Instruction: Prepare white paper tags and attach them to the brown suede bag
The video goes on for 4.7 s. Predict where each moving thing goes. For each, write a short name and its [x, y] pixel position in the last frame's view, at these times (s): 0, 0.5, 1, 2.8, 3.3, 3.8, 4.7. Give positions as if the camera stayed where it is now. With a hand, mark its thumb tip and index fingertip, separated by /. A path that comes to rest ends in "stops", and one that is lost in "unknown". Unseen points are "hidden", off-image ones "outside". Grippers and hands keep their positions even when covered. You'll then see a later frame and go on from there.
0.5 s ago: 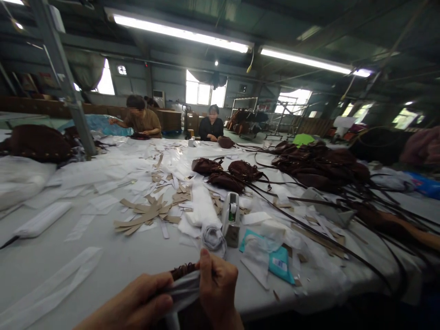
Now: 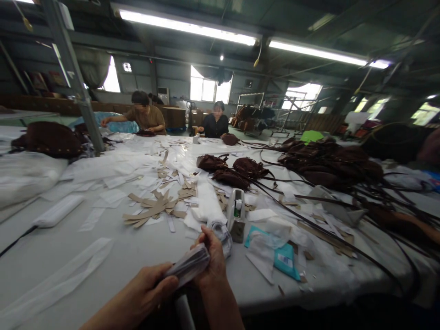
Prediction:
strap wrapped in white tissue: [189, 265] [182, 255] [181, 260] [177, 263] [168, 266] [173, 253] [145, 236]
left hand: [179, 275]/[181, 284] [176, 265]/[179, 260] [176, 261]/[178, 257] unknown
right hand: [202, 225]/[205, 237] [204, 233]/[188, 243] unknown

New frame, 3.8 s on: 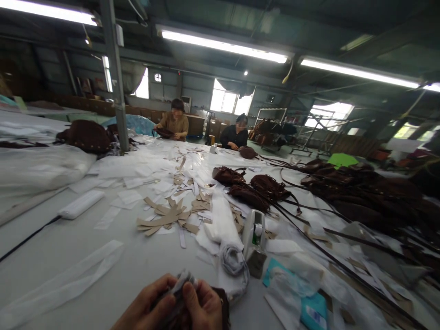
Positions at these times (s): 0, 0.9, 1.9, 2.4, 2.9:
strap wrapped in white tissue: [183, 281] [154, 251] [156, 246] [150, 249] [152, 247]
left hand: [173, 290]/[181, 283] [147, 246]/[160, 254] [149, 245]/[158, 244] [144, 242]/[154, 248] [147, 243]/[154, 249]
right hand: [187, 281]/[182, 294] [172, 220]/[168, 215] [173, 231]/[172, 237] [172, 239]/[178, 242] [169, 241]/[176, 246]

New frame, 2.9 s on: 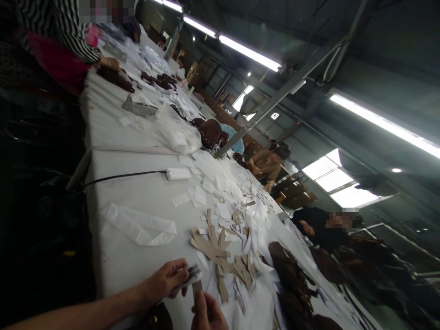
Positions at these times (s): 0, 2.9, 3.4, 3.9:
strap wrapped in white tissue: [189, 275] [202, 314] [197, 320] outside
white and brown paper strip: [197, 291] [206, 291] [209, 311] [211, 328]
left hand: [191, 269]/[187, 277] [199, 315]/[197, 313] outside outside

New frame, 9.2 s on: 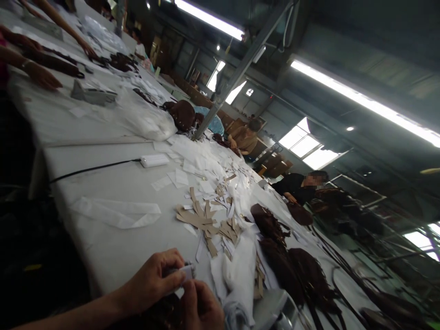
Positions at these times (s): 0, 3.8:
brown suede bag: [157, 315] outside
strap wrapped in white tissue: [186, 273] [169, 241]
white and brown paper strip: [186, 272] [170, 240]
left hand: [186, 272]/[182, 280] [172, 240]/[171, 240]
right hand: [190, 278]/[181, 291] outside

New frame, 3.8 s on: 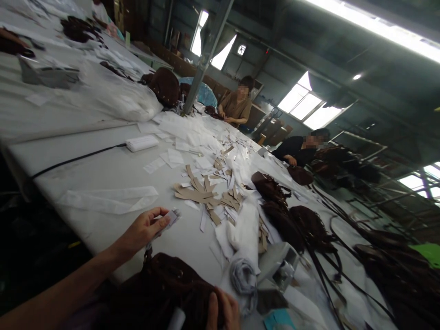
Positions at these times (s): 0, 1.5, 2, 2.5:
brown suede bag: [173, 293] [179, 291] [189, 297] [188, 290]
strap wrapped in white tissue: [170, 218] [160, 215] stops
white and brown paper strip: [170, 217] [162, 213] stops
left hand: [173, 217]/[173, 217] [174, 319]/[172, 325] [191, 283]/[199, 276] [188, 277]/[190, 277]

